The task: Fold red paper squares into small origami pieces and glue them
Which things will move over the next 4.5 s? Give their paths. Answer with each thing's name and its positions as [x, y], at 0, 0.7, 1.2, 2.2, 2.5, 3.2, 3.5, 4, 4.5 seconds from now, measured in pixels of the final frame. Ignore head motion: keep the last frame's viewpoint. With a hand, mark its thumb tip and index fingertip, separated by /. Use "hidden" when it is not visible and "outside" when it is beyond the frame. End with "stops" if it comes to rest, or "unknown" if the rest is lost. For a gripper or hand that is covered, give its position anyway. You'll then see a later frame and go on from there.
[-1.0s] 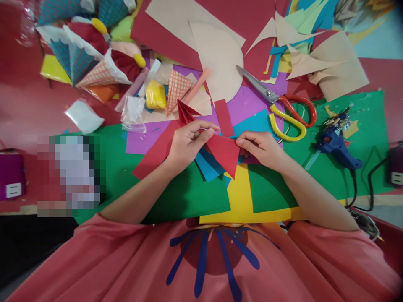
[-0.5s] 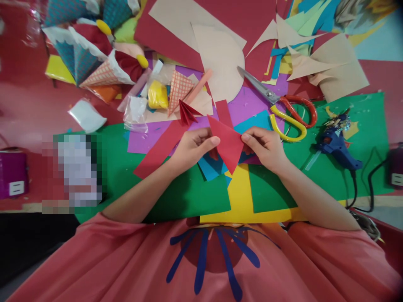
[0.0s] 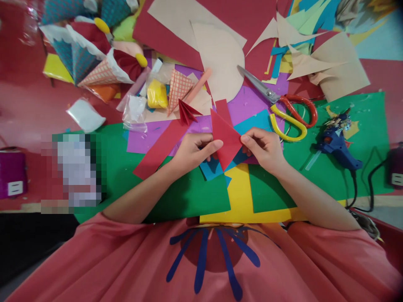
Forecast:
red paper square: [225, 140] [229, 134] [229, 133] [233, 123] [233, 122] [238, 117] [237, 116] [239, 116] [236, 119]
left hand: [228, 141]/[212, 156] [231, 141]/[212, 155] [231, 143]/[213, 153] [229, 141]/[215, 153] [229, 141]/[218, 154] [228, 143]/[220, 154] [227, 142]/[221, 153] [227, 143]/[220, 152] [225, 145]/[210, 156]
right hand: [240, 136]/[243, 147] [245, 131]/[249, 143] [244, 129]/[244, 138] [248, 126]/[248, 136] [249, 125]/[250, 135] [254, 122]/[254, 133] [254, 120]/[252, 131] [252, 121]/[251, 132] [252, 122]/[252, 136]

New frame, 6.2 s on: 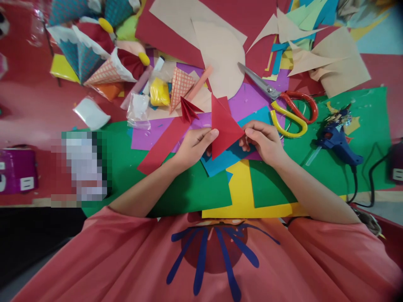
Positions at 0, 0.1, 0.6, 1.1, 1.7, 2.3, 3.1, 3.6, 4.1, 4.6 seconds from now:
red paper square: [224, 130] [224, 130] [229, 136] [236, 139] [226, 133] [228, 138] [236, 127] [230, 122] stops
left hand: [223, 127]/[208, 148] [223, 128]/[209, 148] [229, 139]/[209, 153] [235, 164]/[226, 110] [220, 132]/[221, 135] [216, 131]/[216, 125] [212, 135]/[226, 125] [218, 134]/[218, 125] [222, 141]/[216, 125] [220, 135]/[216, 133]
right hand: [244, 128]/[242, 138] [243, 130]/[242, 139] [238, 144]/[236, 141] [231, 142]/[247, 142] [232, 138]/[238, 136] [242, 131]/[241, 131] [248, 122]/[245, 122] [240, 138]/[239, 127] [238, 140]/[238, 134] [241, 136]/[246, 135]

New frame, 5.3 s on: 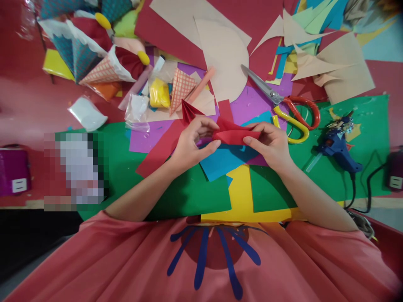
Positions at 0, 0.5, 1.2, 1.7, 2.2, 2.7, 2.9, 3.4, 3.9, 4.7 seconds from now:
red paper square: [234, 134] [231, 140] [231, 142] [231, 142] [231, 142] [231, 143] [231, 143] [231, 144] [232, 143] [227, 158]
left hand: [222, 142]/[218, 130] [223, 140]/[224, 130] [223, 140]/[226, 132] [223, 140]/[228, 131] [223, 140]/[227, 131] [223, 141]/[228, 130] stops
right hand: [242, 139]/[250, 140] [238, 143]/[250, 131] [238, 141]/[240, 129] [238, 140]/[238, 129] [238, 141]/[237, 131] [238, 142]/[235, 135] [238, 142]/[235, 135] [238, 141]/[235, 135] [240, 139]/[241, 128] [234, 159]/[241, 162]

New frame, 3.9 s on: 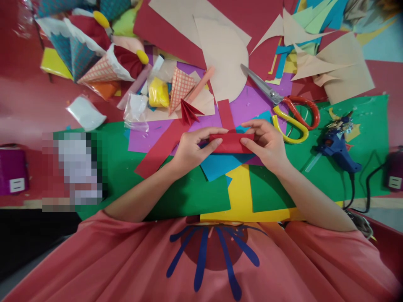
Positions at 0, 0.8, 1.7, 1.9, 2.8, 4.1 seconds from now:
red paper square: [231, 143] [226, 158] [228, 165] [227, 165] [230, 163] [233, 156]
left hand: [222, 140]/[227, 131] [226, 148]/[230, 132] [228, 150]/[231, 144] [227, 151]/[230, 141] [226, 145]/[217, 153] [226, 147]/[219, 154]
right hand: [239, 139]/[240, 128] [233, 159]/[240, 162] [230, 152]/[238, 158] [231, 150]/[237, 157] [235, 147]/[240, 156] [240, 139]/[245, 148]

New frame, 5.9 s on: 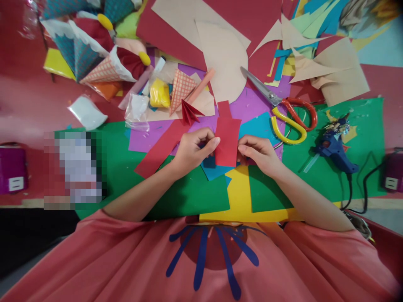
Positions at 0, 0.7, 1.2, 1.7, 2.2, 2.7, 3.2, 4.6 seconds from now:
red paper square: [227, 142] [230, 140] [230, 137] [231, 135] [230, 132] [233, 130] [235, 127] [232, 131]
left hand: [220, 138]/[211, 148] [223, 143]/[210, 156] [224, 141]/[212, 153] [226, 142]/[213, 156] [228, 141]/[213, 156] [224, 142]/[214, 155] [226, 142]/[217, 144] [229, 151]/[229, 114]

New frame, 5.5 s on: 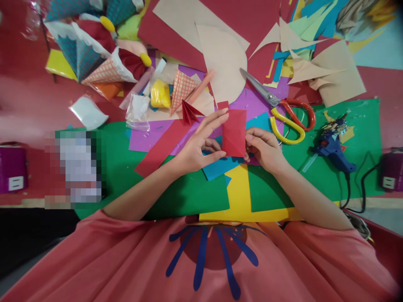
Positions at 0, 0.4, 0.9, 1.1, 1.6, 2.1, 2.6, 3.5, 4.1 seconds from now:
red paper square: [234, 133] [236, 138] [230, 148] [227, 140] [225, 134] [224, 132] [234, 129] [233, 126] [230, 132]
left hand: [231, 156]/[233, 118] [230, 158]/[234, 119] [227, 158]/[236, 127] [218, 141]/[225, 122] [216, 131]/[217, 122] [216, 130]/[215, 118] [216, 138]/[221, 129] [220, 139]/[219, 138] [220, 139]/[211, 143]
right hand: [244, 135]/[242, 142] [244, 141]/[244, 146] [232, 158]/[235, 158] [234, 157]/[237, 157] [240, 140]/[248, 144] [243, 145]/[235, 138] [248, 139]/[246, 136] [243, 140]/[246, 139] [240, 142]/[249, 145]

